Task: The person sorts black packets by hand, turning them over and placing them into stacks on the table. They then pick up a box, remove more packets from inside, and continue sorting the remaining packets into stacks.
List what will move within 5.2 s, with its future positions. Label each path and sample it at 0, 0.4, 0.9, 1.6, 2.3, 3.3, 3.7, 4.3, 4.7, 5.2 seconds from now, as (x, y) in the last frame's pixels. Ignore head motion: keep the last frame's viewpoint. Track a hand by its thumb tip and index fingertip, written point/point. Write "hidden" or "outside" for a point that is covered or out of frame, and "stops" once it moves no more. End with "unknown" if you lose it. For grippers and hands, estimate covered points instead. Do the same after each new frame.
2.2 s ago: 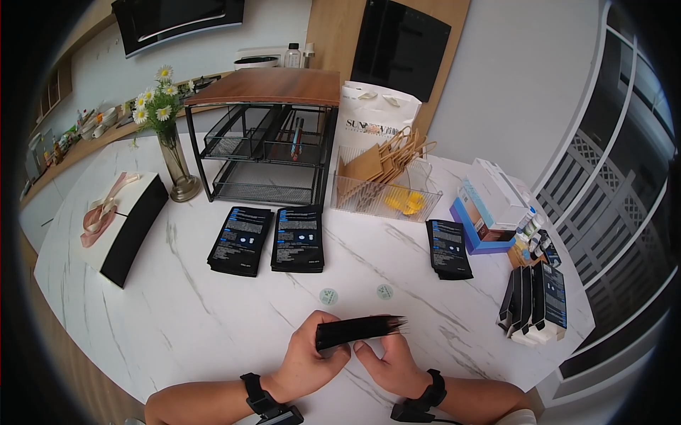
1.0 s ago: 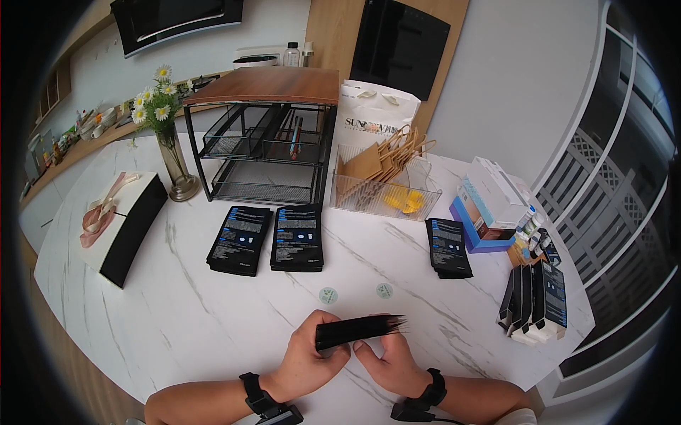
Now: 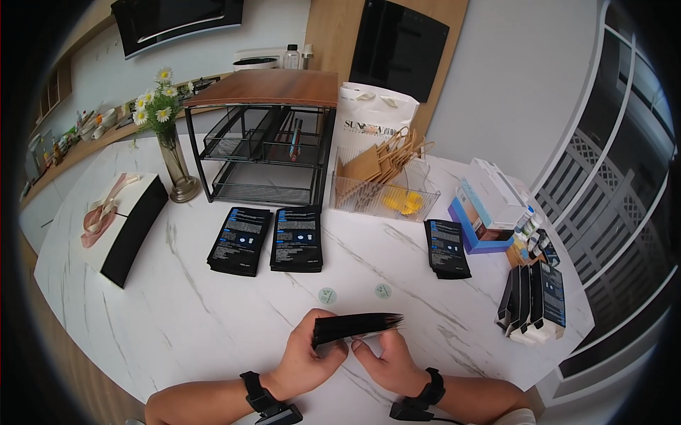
stack of black packets: (355, 326) (349, 314) (352, 313) (352, 309) (358, 326) (371, 365) stops
left hand: (343, 346)/(338, 325) (347, 346)/(342, 317) (348, 342)/(343, 311) (346, 341)/(333, 309) (375, 372)/(348, 313) (378, 398)/(362, 320) (376, 399)/(364, 321) (378, 397)/(366, 331) (375, 400)/(366, 332) (377, 392)/(363, 334)
right hand: (356, 345)/(357, 323) (355, 345)/(362, 324) (353, 343)/(360, 322) (352, 339)/(356, 321) (331, 380)/(342, 337) (341, 411)/(359, 342) (336, 406)/(359, 345) (336, 405)/(361, 349) (334, 402)/(363, 350) (338, 400)/(370, 344)

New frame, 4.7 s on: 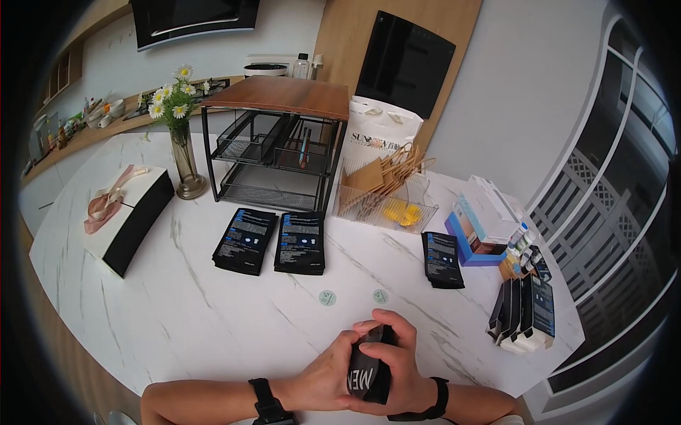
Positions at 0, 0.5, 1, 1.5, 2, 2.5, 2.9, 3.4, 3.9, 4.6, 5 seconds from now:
stack of black packets: (370, 367) (369, 362) (368, 357) (362, 352) (357, 363) (349, 386) (357, 370) (366, 358) (342, 369) (316, 361) (335, 336)
left hand: (370, 398)/(365, 332) (372, 391)/(362, 333) (373, 387)/(359, 334) (375, 392)/(379, 349) (365, 390)/(384, 377) (358, 390)/(382, 397) (365, 380)/(379, 392) (374, 351)/(382, 377) (342, 366)/(364, 381) (311, 382)/(328, 365) (328, 350)/(341, 344)
right hand: (333, 397)/(364, 344) (337, 395)/(371, 339) (339, 387)/(372, 340) (381, 381)/(376, 304) (368, 337)/(361, 325) (368, 359)/(351, 348) (367, 339)/(355, 339) (372, 327)/(369, 332) (345, 335)/(348, 338) (362, 306)/(343, 298) (335, 364)/(338, 324)

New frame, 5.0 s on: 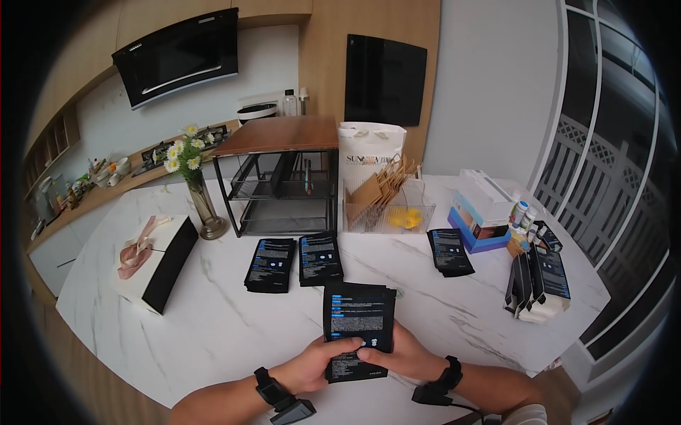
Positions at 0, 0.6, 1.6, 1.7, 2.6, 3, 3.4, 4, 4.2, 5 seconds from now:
stack of black packets: (359, 329) (320, 315) (321, 321) (322, 323) (324, 330) (332, 333) (339, 333) (345, 333) (353, 335) (346, 336)
left hand: (354, 342)/(366, 337) (323, 329)/(327, 316) (323, 331)/(327, 319) (323, 331)/(327, 320) (327, 336)/(344, 333) (335, 339)/(343, 337) (348, 343)/(360, 342) (347, 343)/(355, 342) (354, 348)/(365, 344) (342, 344)/(352, 340)
right hand: (362, 351)/(360, 319) (391, 322)/(396, 310) (400, 319)/(412, 318) (402, 321)/(415, 318) (404, 313)/(415, 311) (400, 317)/(412, 315) (384, 337)/(398, 332) (377, 348)/(392, 338) (362, 362)/(369, 339) (399, 325)/(411, 316)

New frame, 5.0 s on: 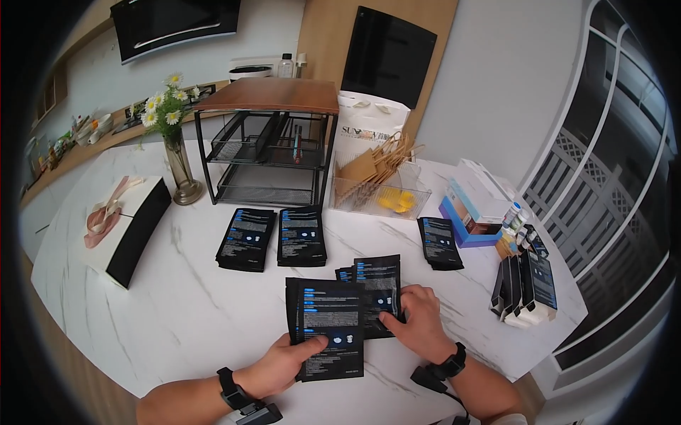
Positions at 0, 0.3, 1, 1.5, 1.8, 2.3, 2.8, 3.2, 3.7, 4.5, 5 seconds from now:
stack of black packets: (328, 328) (332, 326) (326, 325) (335, 323) (320, 324) (330, 326) (322, 326) (324, 326) (327, 329) (379, 302) (369, 289)
left hand: (324, 338)/(334, 332) (330, 340)/(337, 332) (323, 334)/(332, 333) (333, 337)/(343, 340) (320, 332)/(340, 335) (332, 336)/(338, 347) (323, 335)/(343, 333) (325, 330)/(339, 336) (324, 332)/(339, 338) (367, 342)/(367, 313) (356, 349)/(356, 319)
right hand: (384, 318)/(397, 309) (377, 325)/(391, 314) (395, 314)/(410, 312) (361, 352)/(373, 342) (396, 307)/(406, 306) (378, 327)/(389, 320) (402, 309)/(414, 308) (388, 319)/(406, 318) (391, 309)/(405, 312) (463, 311)/(473, 312) (390, 274)/(373, 286)

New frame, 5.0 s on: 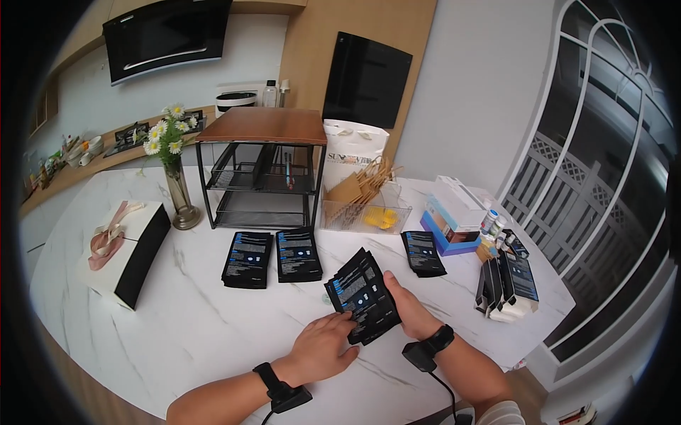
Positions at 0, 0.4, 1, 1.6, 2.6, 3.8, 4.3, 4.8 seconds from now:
stack of black packets: (363, 296) (367, 299) (362, 305) (360, 301) (358, 317) (356, 324) stops
left hand: (356, 350)/(353, 324) (344, 321)/(330, 295) (351, 329)/(342, 300) (342, 322)/(340, 306) (332, 306)/(332, 309) (332, 312)/(337, 321) (334, 314)/(337, 320) (326, 307)/(331, 315)
right hand: (380, 281)/(366, 294) (374, 316)/(370, 300) (368, 321)/(368, 297) (385, 307)/(396, 276) (388, 302)/(380, 297) (386, 303)/(376, 307) (386, 304)/(376, 308) (365, 323)/(366, 310)

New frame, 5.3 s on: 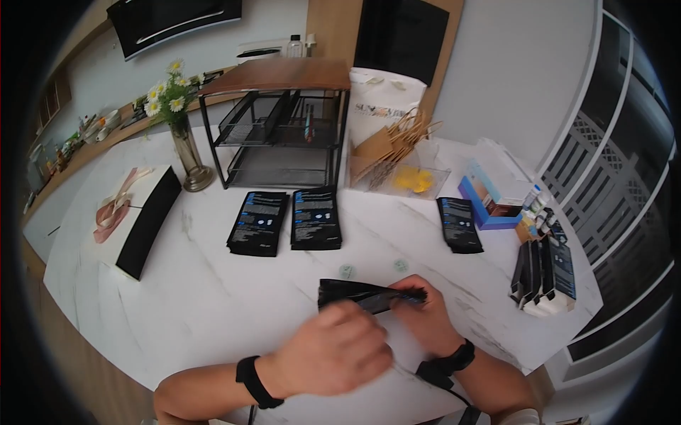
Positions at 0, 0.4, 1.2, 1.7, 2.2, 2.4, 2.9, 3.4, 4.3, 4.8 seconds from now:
stack of black packets: (368, 296) (367, 298) (369, 299) (400, 306) (392, 292) (380, 285) (378, 295) (384, 274) (377, 289) (362, 277)
left hand: (366, 354)/(373, 351) outside outside (381, 338)/(393, 306) (371, 317)/(370, 295) (378, 307)/(371, 283) (369, 314)/(368, 291) (383, 321)/(363, 279) (368, 318)/(366, 292) (374, 316)/(369, 279)
right hand: (391, 302)/(392, 292) (394, 301)/(395, 292) (396, 301)/(397, 291) (393, 311)/(388, 300) (409, 304)/(423, 267) (390, 313)/(400, 275) (379, 312)/(384, 288) (385, 313)/(402, 294) (374, 316)/(381, 291) (365, 337)/(366, 312)

